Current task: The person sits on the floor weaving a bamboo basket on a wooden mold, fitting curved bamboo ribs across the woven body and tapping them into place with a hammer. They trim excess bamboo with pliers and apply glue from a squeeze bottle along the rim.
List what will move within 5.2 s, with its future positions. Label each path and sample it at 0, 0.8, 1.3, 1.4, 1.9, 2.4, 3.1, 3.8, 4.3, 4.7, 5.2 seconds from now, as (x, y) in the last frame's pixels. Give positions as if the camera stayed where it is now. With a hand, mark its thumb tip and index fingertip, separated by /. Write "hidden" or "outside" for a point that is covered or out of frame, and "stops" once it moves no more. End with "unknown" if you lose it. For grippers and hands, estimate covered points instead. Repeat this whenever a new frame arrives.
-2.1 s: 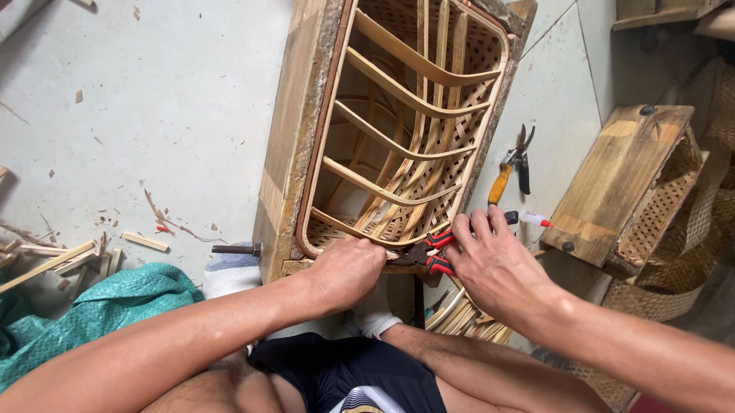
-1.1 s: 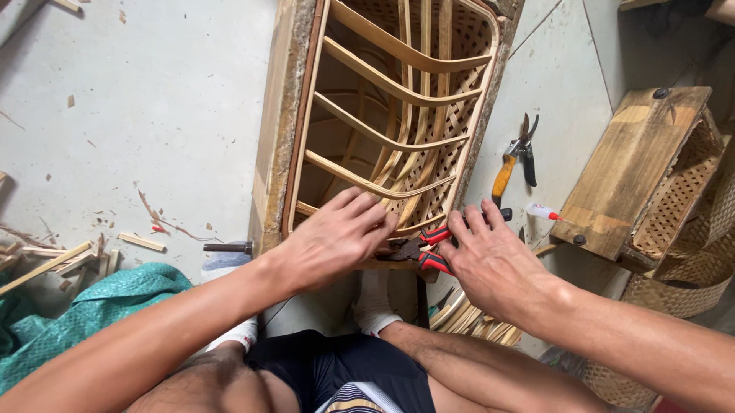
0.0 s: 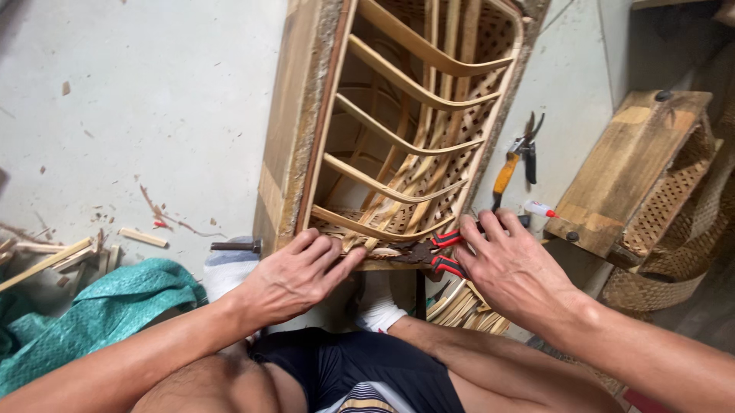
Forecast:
wooden mold with bamboo basket: (393, 120) (384, 118) (396, 119) (396, 123) (393, 121) (398, 123) (404, 125) (398, 127) (400, 126) (385, 127) (341, 121)
red and black pliers: (441, 252) (451, 249) (465, 252) (468, 248) (443, 248) (434, 255) (432, 264) (416, 271) (453, 281) (526, 275) (437, 284)
left hand: (332, 275)/(359, 242) (340, 284)/(374, 249) (345, 275)/(367, 247) (323, 268)/(332, 236) (320, 263)/(337, 231) (327, 262)/(348, 235) (330, 279)/(355, 251) (307, 273)/(324, 252) (326, 278)/(328, 254) (283, 286)/(301, 248) (229, 241)/(217, 187)
right hand: (484, 269)/(473, 246) (479, 258)/(481, 248) (505, 269)/(474, 236) (501, 272)/(476, 237) (479, 266)/(457, 232) (472, 266)/(466, 234) (471, 287)/(479, 269) (448, 299)/(437, 257) (481, 317)/(468, 273) (517, 298)/(523, 294) (431, 300)/(436, 292)

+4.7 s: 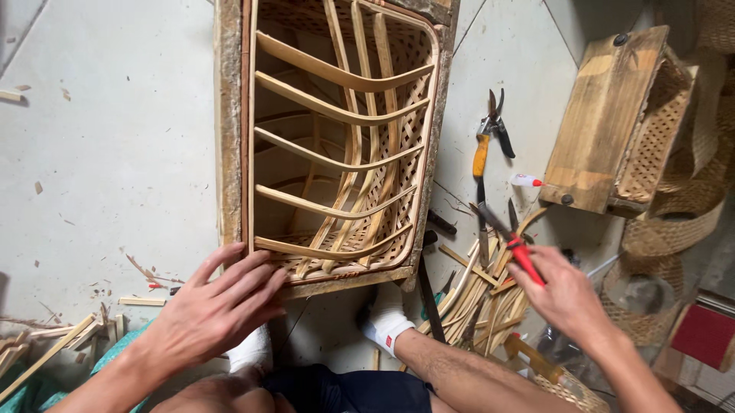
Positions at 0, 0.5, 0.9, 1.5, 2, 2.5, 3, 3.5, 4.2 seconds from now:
wooden mold with bamboo basket: (333, 140) (300, 143) (305, 138) (303, 134) (249, 152) (227, 152) (306, 142) stops
red and black pliers: (516, 248) (429, 276) (444, 193) (423, 174) (431, 180) stops
glue bottle with red nozzle: (525, 180) (525, 180) (525, 180) (525, 180) (525, 180) (522, 181) (528, 107) (374, 0) outside
left hand: (271, 311)/(279, 272) (215, 280)/(196, 232) (207, 244)/(189, 214) (206, 240)/(192, 213) (127, 232)/(149, 242) (138, 227)/(133, 217) (209, 8)/outside (236, 0)/outside (239, 10)/outside
right hand: (515, 272)/(522, 267) (430, 292)/(434, 283) (431, 210)/(438, 207) (412, 193)/(422, 177) (477, 194)/(482, 192) (522, 161)/(517, 169) (501, 119)/(502, 98) (378, 35)/outside (341, 0)/outside

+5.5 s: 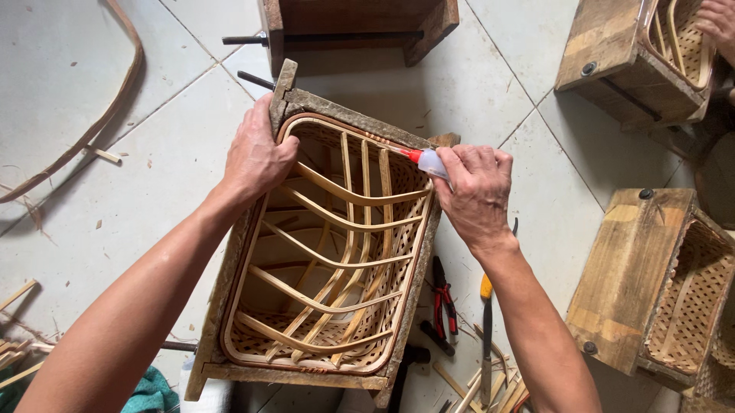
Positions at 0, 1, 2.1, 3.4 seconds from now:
glue bottle with red nozzle: (430, 162) (459, 170) (466, 225) (422, 295)
left hand: (291, 137)/(273, 90) (287, 141)/(263, 81) (284, 140)/(272, 76) (305, 234)/(293, 186)
right hand: (434, 169)/(440, 149) (457, 181)/(470, 158) (452, 238)/(460, 226) (425, 295)/(419, 300)

